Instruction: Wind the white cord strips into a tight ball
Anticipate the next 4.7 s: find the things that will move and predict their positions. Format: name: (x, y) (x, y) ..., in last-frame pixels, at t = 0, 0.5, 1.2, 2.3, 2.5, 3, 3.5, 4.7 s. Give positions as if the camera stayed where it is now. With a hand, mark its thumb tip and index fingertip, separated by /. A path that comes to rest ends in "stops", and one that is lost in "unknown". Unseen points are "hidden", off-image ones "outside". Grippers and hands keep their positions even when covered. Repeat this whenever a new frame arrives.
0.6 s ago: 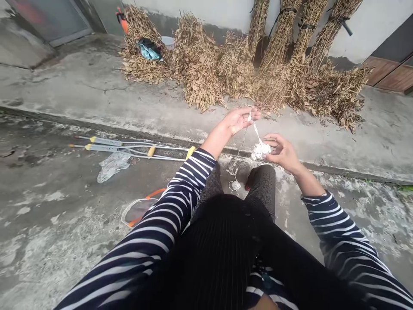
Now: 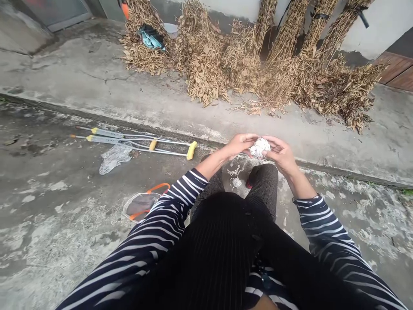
ball of white cord: (260, 148) (267, 144) (277, 140) (280, 132) (271, 138) (260, 157) (258, 159) (265, 158)
left hand: (258, 143)/(261, 139) (255, 150)/(258, 154) (259, 150)/(259, 153) (270, 160)/(272, 162) (261, 137)/(266, 140) (251, 120)/(256, 112) (241, 126)/(242, 122) (254, 155)/(260, 155)
right hand: (260, 154)/(262, 140) (268, 146)/(269, 136) (279, 142)/(274, 133) (275, 138)/(281, 126) (268, 145)/(268, 134) (262, 161)/(258, 146) (261, 163)/(257, 155) (267, 165)/(267, 150)

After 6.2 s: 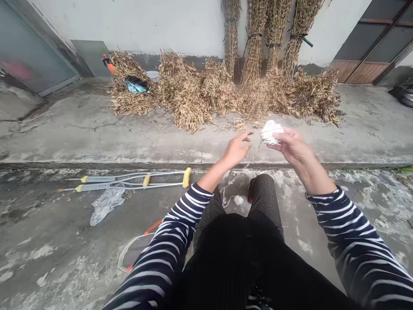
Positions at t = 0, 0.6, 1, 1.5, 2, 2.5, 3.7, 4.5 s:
ball of white cord: (272, 133) (271, 130) (265, 142) (253, 161) (264, 146) (263, 150) (267, 138) (257, 135)
left hand: (248, 147)/(251, 132) (253, 149)/(256, 149) (255, 158)/(256, 164) (249, 147)/(249, 151) (242, 155)/(247, 145) (255, 151)/(258, 151) (238, 162)/(237, 166) (248, 154)/(249, 157)
right hand: (270, 136)/(271, 129) (268, 133)/(271, 126) (261, 146)/(268, 137) (254, 168)/(256, 153) (263, 150)/(263, 138) (266, 152)/(262, 141) (270, 144)/(264, 135) (254, 140)/(257, 129)

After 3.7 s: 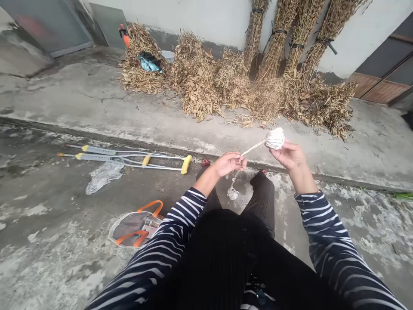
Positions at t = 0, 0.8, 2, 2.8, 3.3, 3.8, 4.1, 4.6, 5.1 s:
ball of white cord: (275, 139) (265, 134) (252, 155) (370, 60) (348, 82) (321, 109) (271, 134) (272, 132) (270, 137)
left hand: (242, 158)/(240, 162) (252, 152)/(253, 155) (245, 149)/(242, 149) (241, 166)/(237, 168) unknown
right hand: (277, 146)/(272, 136) (261, 139)/(266, 128) (256, 158)/(254, 147) unknown

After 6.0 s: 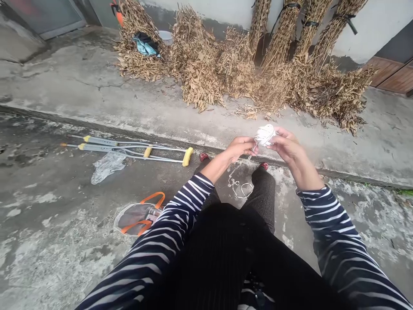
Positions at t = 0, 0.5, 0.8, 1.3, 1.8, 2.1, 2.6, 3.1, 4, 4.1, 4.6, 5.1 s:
ball of white cord: (266, 135) (267, 132) (264, 130) (255, 140) (249, 156) (249, 162) (252, 156) (254, 151) (266, 134) (267, 134) (275, 134) (266, 138)
left hand: (258, 146)/(258, 146) (247, 156)/(247, 152) (247, 155)/(248, 155) (253, 144)/(255, 150) (249, 115)/(256, 116) (239, 110)/(244, 111) (237, 139)/(236, 137) (248, 156)/(253, 153) (248, 158)/(247, 159) (247, 158)/(247, 159) (245, 158)/(244, 163) (255, 150)/(256, 142)
right hand: (267, 140)/(269, 131) (268, 136)/(274, 128) (264, 134)/(270, 127) (255, 144)/(261, 137) (252, 162)/(253, 149) (254, 168)/(246, 152) (256, 162)/(254, 149) (256, 156)/(257, 145) (266, 140)/(268, 129) (267, 141)/(270, 129) (273, 139)/(278, 129) (264, 144)/(271, 133)

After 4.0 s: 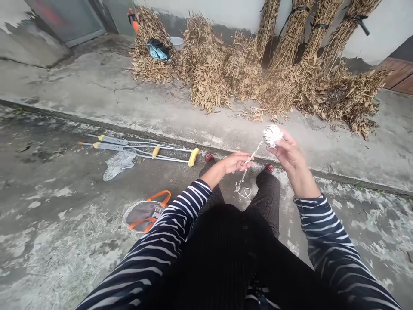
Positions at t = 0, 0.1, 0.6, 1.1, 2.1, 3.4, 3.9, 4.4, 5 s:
ball of white cord: (272, 135) (273, 135) (281, 135) (272, 139) (277, 139) (291, 139) (292, 139) (269, 143) (265, 158)
left hand: (253, 158)/(253, 160) (252, 159)/(252, 160) (251, 159)/(249, 164) (261, 151)/(262, 143) (259, 151)/(262, 152) (256, 152)/(256, 156) (258, 149)/(257, 155) (267, 168)/(263, 175) (251, 123)/(264, 126)
right hand: (272, 141)/(274, 130) (273, 142)/(276, 130) (280, 140)/(285, 131) (270, 145)/(278, 134) (276, 145)/(282, 134) (290, 146)/(294, 132) (290, 145)/(297, 132) (271, 149)/(273, 139) (268, 162)/(262, 154)

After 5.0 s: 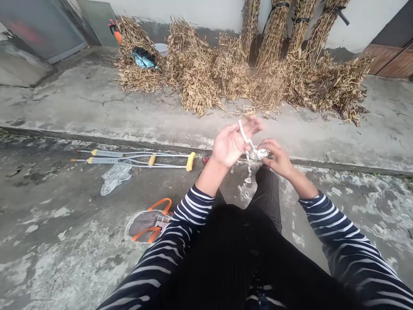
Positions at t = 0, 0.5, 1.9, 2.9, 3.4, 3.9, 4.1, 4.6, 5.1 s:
ball of white cord: (259, 154) (253, 164) (266, 165) (355, 108) (362, 109) (371, 111) (306, 132) (281, 142) (278, 144)
left hand: (242, 121)/(254, 122) (250, 112)/(253, 117) (251, 171)/(251, 173) (227, 169)/(225, 173) (207, 101)/(208, 104) (217, 101)/(220, 102) (244, 130)/(248, 127) (271, 150)/(270, 150) (255, 153)/(253, 158)
right hand: (264, 158)/(257, 151) (258, 169)/(254, 163) (268, 171)/(268, 157) unknown

